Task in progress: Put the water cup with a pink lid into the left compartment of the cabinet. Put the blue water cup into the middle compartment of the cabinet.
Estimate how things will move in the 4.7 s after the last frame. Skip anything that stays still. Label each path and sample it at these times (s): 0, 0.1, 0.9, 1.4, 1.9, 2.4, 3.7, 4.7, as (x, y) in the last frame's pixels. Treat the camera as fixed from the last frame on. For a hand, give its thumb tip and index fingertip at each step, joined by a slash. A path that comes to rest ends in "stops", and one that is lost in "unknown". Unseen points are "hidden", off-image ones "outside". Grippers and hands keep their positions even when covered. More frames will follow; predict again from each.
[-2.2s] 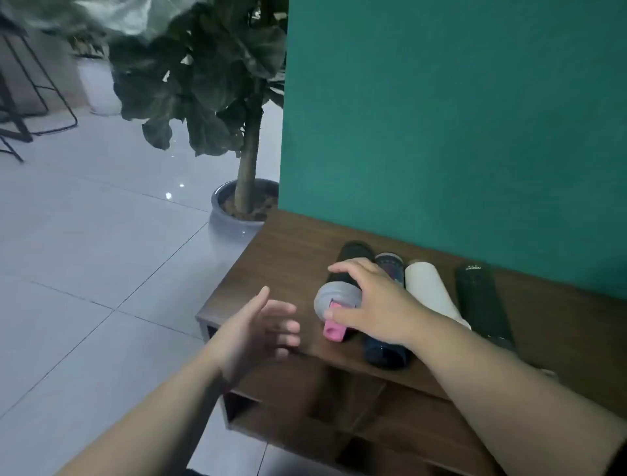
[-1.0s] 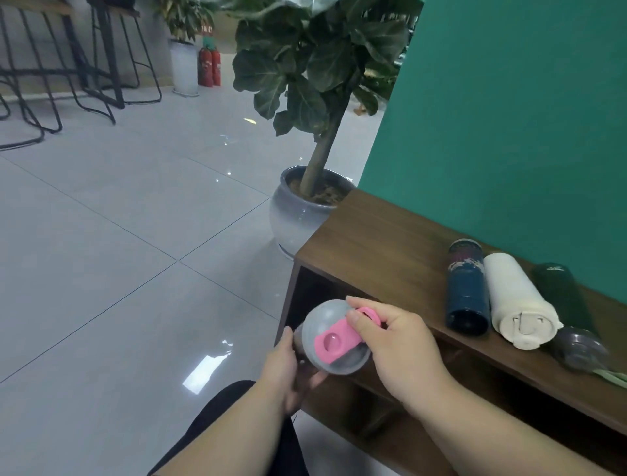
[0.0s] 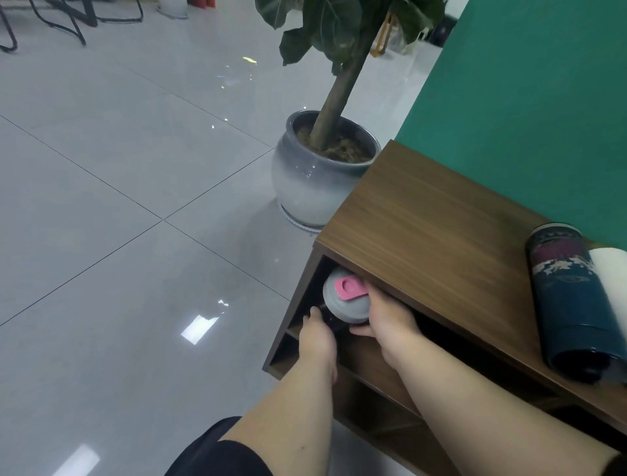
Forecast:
blue patterned thermos: (573, 299) (573, 299) (573, 299) (577, 288) (564, 315) (457, 409) (424, 361) (426, 365)
white lidded tumbler: (612, 282) (612, 282) (612, 282) (612, 282) (612, 282) (612, 282) (612, 282) (612, 306)
left hand: (311, 308)/(311, 312) (311, 306)/(311, 312) (336, 327)/(340, 328) (402, 343)/(412, 365) (404, 334)/(416, 345) (428, 392)/(438, 416) (408, 350)/(412, 351) (504, 453)/(503, 471)
right hand: (363, 280)/(360, 285) (359, 278)/(357, 281) (376, 342)/(372, 328) (585, 340)/outside outside outside/(502, 432) (415, 355)/(428, 347) (621, 347)/outside

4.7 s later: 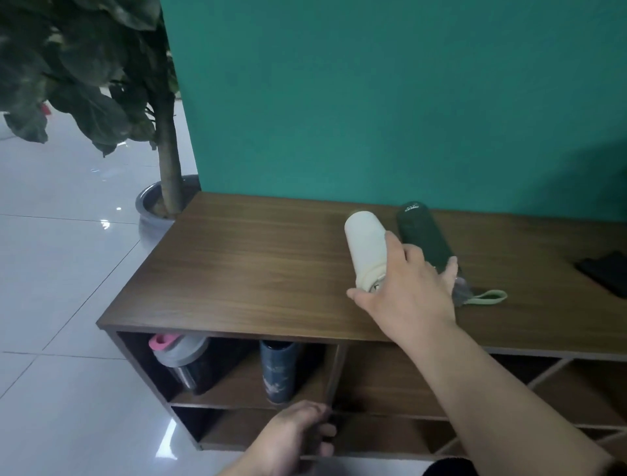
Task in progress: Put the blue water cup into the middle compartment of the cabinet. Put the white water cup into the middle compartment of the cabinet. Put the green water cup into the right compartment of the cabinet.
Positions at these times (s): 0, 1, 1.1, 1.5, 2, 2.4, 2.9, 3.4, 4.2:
white lidded tumbler: (370, 253) (410, 417) (413, 412) (386, 379) (375, 372) (375, 370) stops
green bottle with loop strap: (431, 247) (431, 247) (431, 247) (431, 247) (431, 247) (431, 247) (431, 253) (470, 303) (465, 420)
left hand: (327, 410)/(336, 424) (370, 388)/(377, 407) (373, 386)/(384, 404) (364, 381)/(375, 386) (357, 372)/(373, 381) (357, 372)/(375, 382) (383, 403)/(396, 416) (379, 383)/(396, 371) (431, 400)/(448, 431)
right hand: (348, 289)/(389, 233) outside/(445, 387) (421, 455)/(441, 388) (377, 382)/(401, 353) (364, 366)/(387, 344) (363, 373)/(387, 347) (422, 302)/(472, 266) (485, 363)/(525, 309) (467, 451)/(493, 402)

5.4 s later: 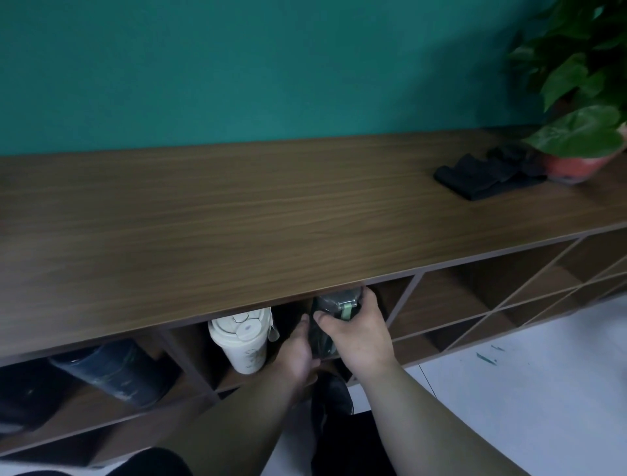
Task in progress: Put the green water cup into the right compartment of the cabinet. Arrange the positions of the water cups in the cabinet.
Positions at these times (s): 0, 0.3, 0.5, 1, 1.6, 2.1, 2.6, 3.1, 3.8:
blue patterned thermos: (113, 372) (113, 372) (113, 372) (113, 372) (113, 372) (113, 372) (113, 372) (103, 373) (71, 377)
left hand: (307, 314)/(320, 327) (308, 309)/(314, 312) (311, 306)/(319, 309) (269, 365)/(287, 375) (211, 338)/(231, 340) (213, 326)/(243, 334) (72, 386)/(105, 400) (50, 353)/(102, 354) outside
right hand: (315, 313)/(344, 288) (322, 314)/(338, 299) (320, 312)/(337, 301) (284, 386)/(288, 389) (235, 356)/(248, 314) (226, 352)/(257, 310) (142, 437)/(166, 390) (69, 389)/(101, 353) outside

